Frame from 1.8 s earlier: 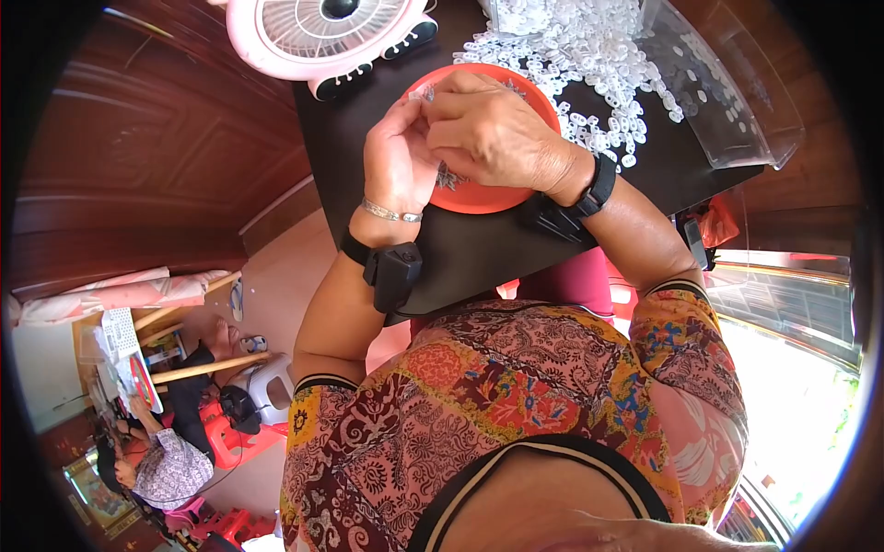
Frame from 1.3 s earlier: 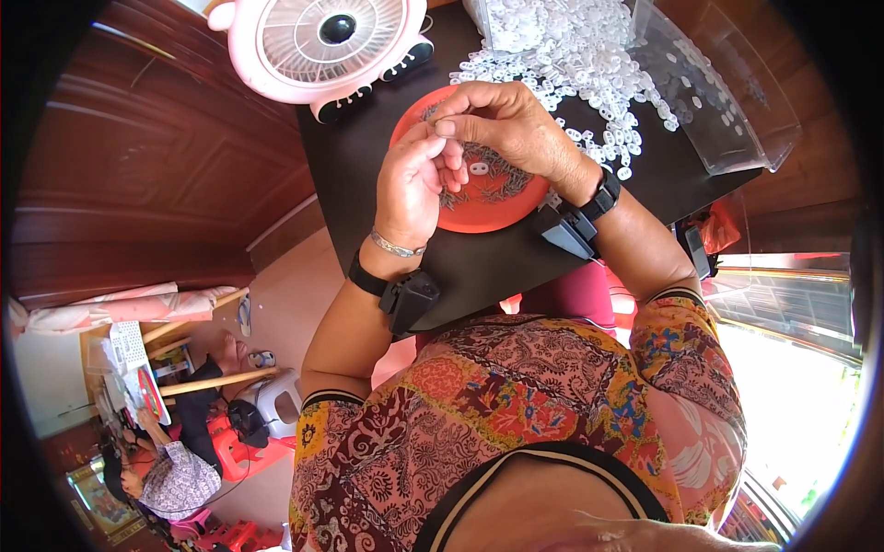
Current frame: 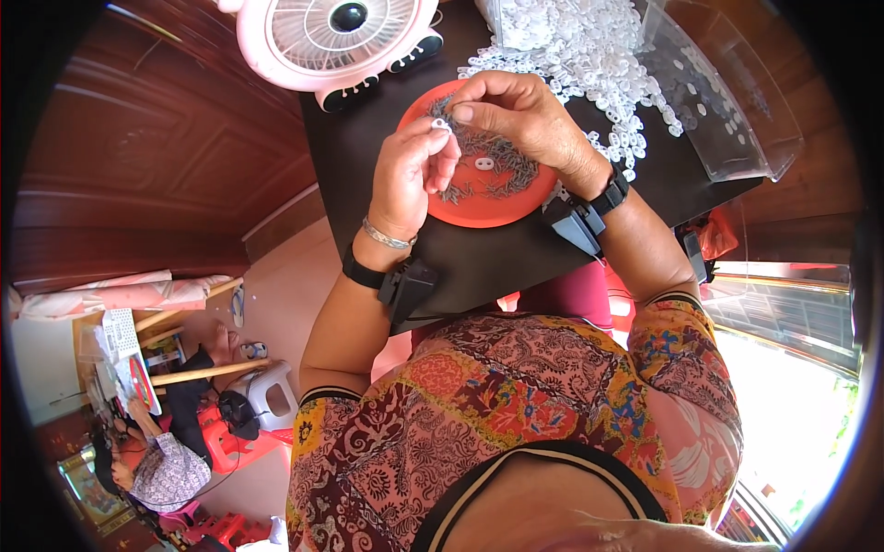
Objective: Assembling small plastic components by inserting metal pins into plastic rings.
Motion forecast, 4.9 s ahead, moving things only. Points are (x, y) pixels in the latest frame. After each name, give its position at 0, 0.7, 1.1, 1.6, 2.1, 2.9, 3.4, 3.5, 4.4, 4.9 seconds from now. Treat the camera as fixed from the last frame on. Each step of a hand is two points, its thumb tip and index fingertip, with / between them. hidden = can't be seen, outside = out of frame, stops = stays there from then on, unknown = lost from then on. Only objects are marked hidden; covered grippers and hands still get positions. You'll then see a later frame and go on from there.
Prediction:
white oval two-hole plastic cap: (485, 163) (485, 163) (485, 163) (485, 163) (485, 163) hidden hidden hidden (441, 125) (450, 111)
left hand: (441, 132)/(454, 157) (438, 127)/(454, 151) (442, 129)/(456, 153) (450, 130)/(467, 151) (451, 138)/(458, 156) (428, 128)/(440, 142) (428, 130)/(441, 145) unknown
right hand: (459, 117)/(451, 117) (459, 114)/(448, 119) (455, 117)/(453, 127) (461, 121)/(471, 130) (465, 127)/(469, 126) (489, 165)/(491, 154) (483, 169)/(483, 157) (480, 168)/(481, 159) (452, 125)/(439, 117) (463, 105)/(445, 104)

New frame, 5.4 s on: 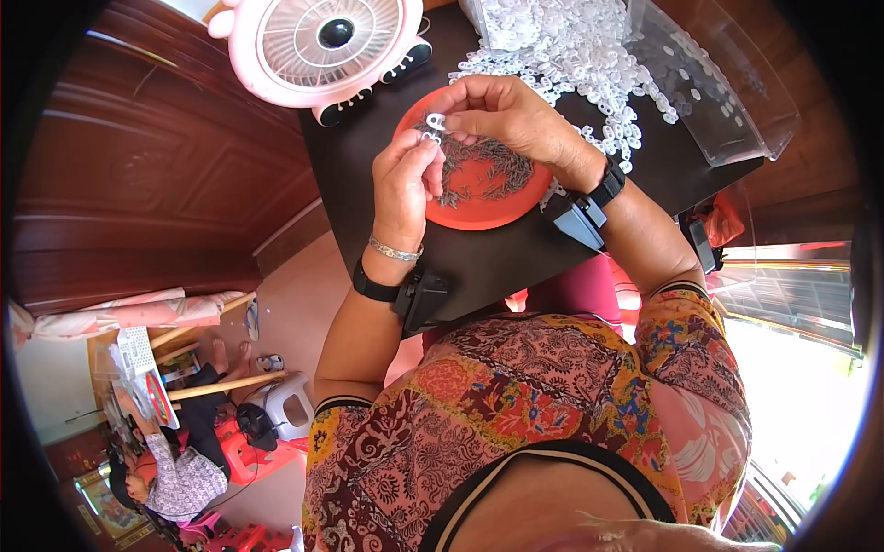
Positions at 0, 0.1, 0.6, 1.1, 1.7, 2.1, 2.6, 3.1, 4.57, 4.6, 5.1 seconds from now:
white oval two-hole plastic cap: (437, 121) (435, 123) (431, 132) (428, 128) (435, 137) (435, 141) (440, 145) hidden hidden hidden hidden
left hand: (428, 140)/(439, 161) (428, 140)/(439, 161) (429, 140)/(441, 158) (422, 138)/(442, 146) (418, 136)/(440, 141) (416, 135)/(437, 145) (420, 141)/(438, 156) (414, 139)/(439, 153) (445, 135)/(458, 153) (446, 135)/(458, 153) (459, 140)/(470, 148)
right hand: (450, 125)/(433, 114) (449, 127)/(433, 117) (445, 136)/(430, 126) (445, 149)/(427, 128) (446, 159)/(424, 128) (443, 162)/(426, 130) (441, 159)/(435, 143) (466, 109)/(464, 87) (581, 124)/(584, 118) (581, 124)/(584, 118) (477, 139)/(472, 128)

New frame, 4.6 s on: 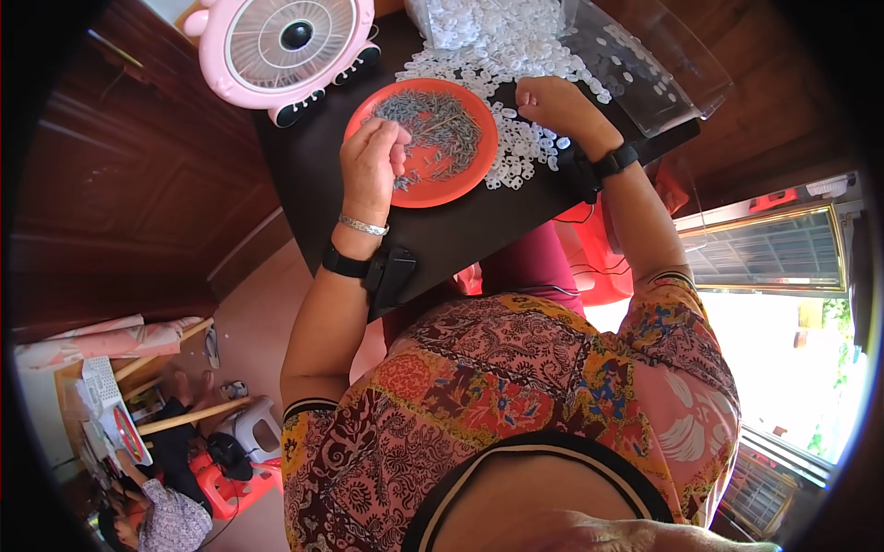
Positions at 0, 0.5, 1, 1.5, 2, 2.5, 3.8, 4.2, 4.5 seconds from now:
white plastic ring base: hidden (415, 132) (406, 124) (401, 123) (391, 118) (384, 116) (374, 117) (397, 124) (422, 137)
left hand: (392, 124)/(405, 141) (406, 127)/(416, 135) (400, 127)/(411, 136) (399, 125)/(408, 135) (390, 120)/(397, 131) (382, 118)/(391, 128) (370, 120)/(381, 129) (396, 127)/(405, 138) (415, 138)/(426, 148)
right hand: (524, 110)/(527, 104) (423, 125)/(418, 115) (396, 112)/(396, 105) (423, 102)/(422, 105) (430, 152)/(435, 146) (421, 156)/(426, 147) (420, 155)/(418, 149) (416, 98)/(410, 101) (408, 104)/(403, 101)

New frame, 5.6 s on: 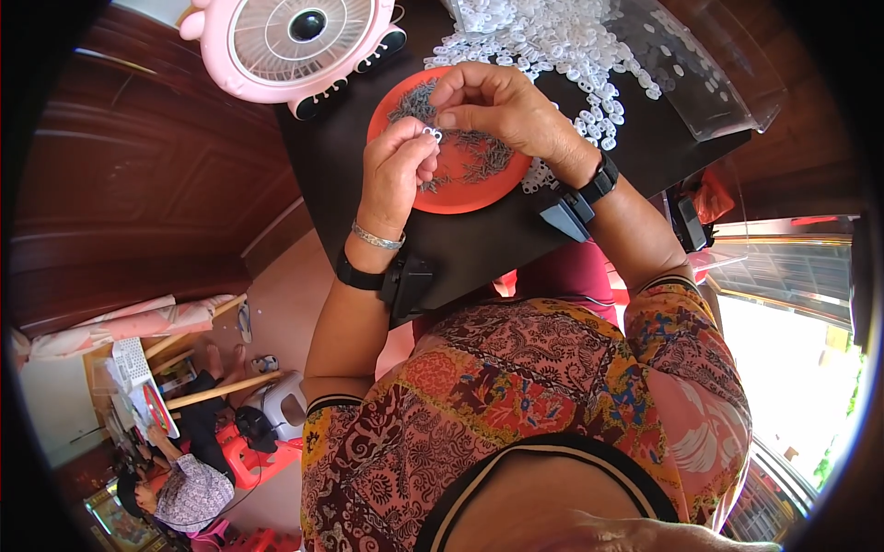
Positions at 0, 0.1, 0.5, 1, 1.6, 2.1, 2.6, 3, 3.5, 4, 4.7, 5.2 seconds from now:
white plastic ring base: (432, 134) (434, 134) (434, 135) (442, 140) (434, 132) (401, 117) (402, 118) (411, 118) (411, 119) (414, 116) (422, 118) (428, 125)
left hand: (430, 135)/(434, 150) (430, 136)/(434, 150) (431, 138)/(435, 152) (440, 141)/(441, 157) (430, 131)/(436, 147) (399, 122)/(409, 132) (397, 124)/(406, 132) (407, 123)/(414, 131) (408, 122)/(413, 134) (409, 122)/(418, 132) (421, 123)/(434, 126) (431, 129)/(434, 138)
right hand: (445, 117)/(436, 103) (444, 122)/(434, 108) (442, 124)/(435, 112) (444, 127)/(441, 121) (440, 124)/(433, 116) (497, 67)/(498, 56) (537, 70)/(531, 65) (536, 74)/(534, 72) (551, 77)/(554, 73) (544, 85)/(546, 75) (447, 113)/(446, 107) (451, 100)/(444, 96)

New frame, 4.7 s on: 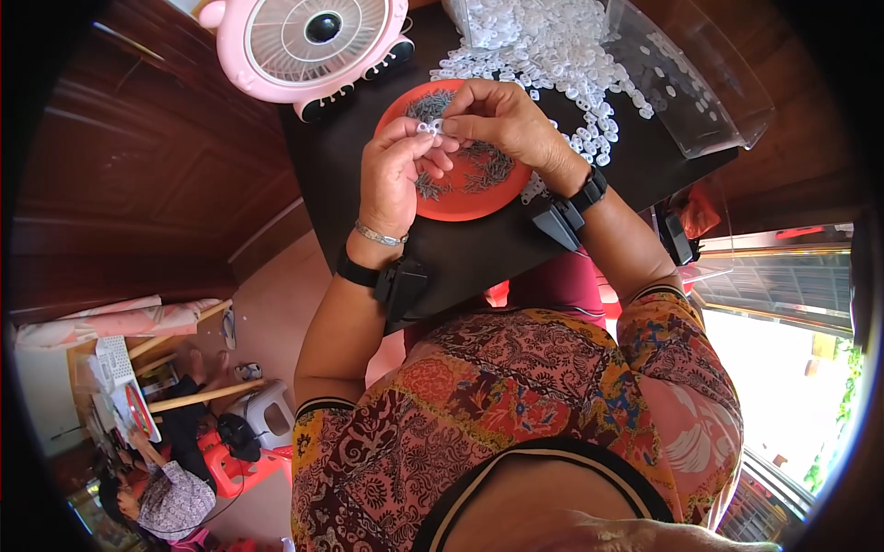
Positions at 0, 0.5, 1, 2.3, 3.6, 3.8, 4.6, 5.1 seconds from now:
white plastic ring base: (425, 128) (431, 136) (431, 135) (428, 136) (431, 147) (432, 144) hidden hidden
white oval two-hole plastic cap: (438, 126) (441, 118) (440, 117) (431, 131) (433, 146) (434, 143) hidden hidden
left hand: (424, 134)/(436, 137) (433, 140)/(435, 149) (433, 141)/(435, 148) (418, 132)/(437, 142) (415, 138)/(435, 153) (416, 133)/(436, 151) (441, 130)/(455, 142) (440, 129)/(454, 143)
right hand: (450, 125)/(449, 119) (454, 112)/(447, 108) (453, 117)/(445, 111) (435, 152)/(429, 123) (432, 157)/(428, 142) (437, 153)/(429, 135) (561, 83)/(560, 75) (525, 93)/(532, 85)

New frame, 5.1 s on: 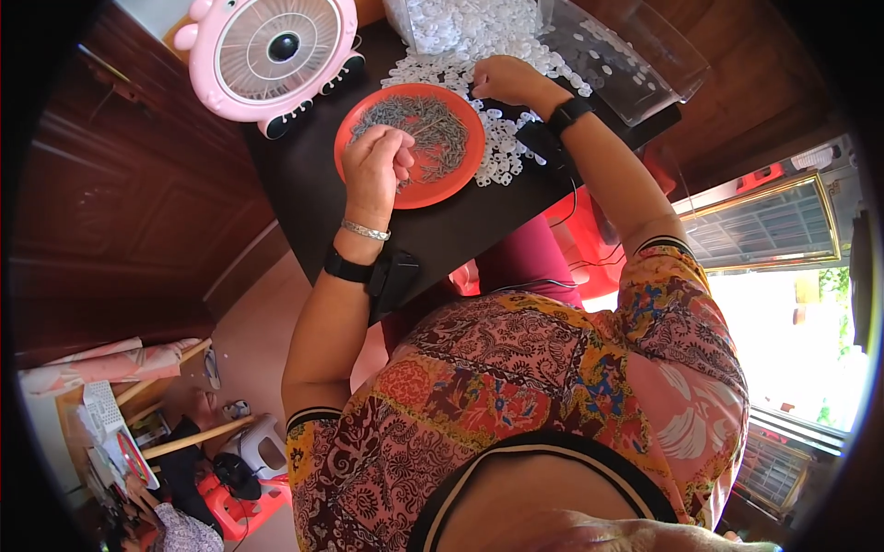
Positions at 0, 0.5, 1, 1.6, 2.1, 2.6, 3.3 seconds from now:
white plastic ring base: hidden (405, 112) (383, 120) (367, 122) (367, 122) (366, 124) (385, 141)
left hand: (395, 130)/(410, 143) (391, 125)/(405, 134) (378, 119)/(389, 131) (367, 123)/(374, 130) (371, 126)/(370, 134) (369, 126)/(371, 133) (388, 144)/(388, 152)
right hand: (477, 92)/(483, 84) (415, 105)/(412, 102) (394, 124)/(389, 117) (402, 144)/(399, 138) (410, 166)/(414, 157) (414, 127)/(413, 120) (394, 108)/(394, 119)

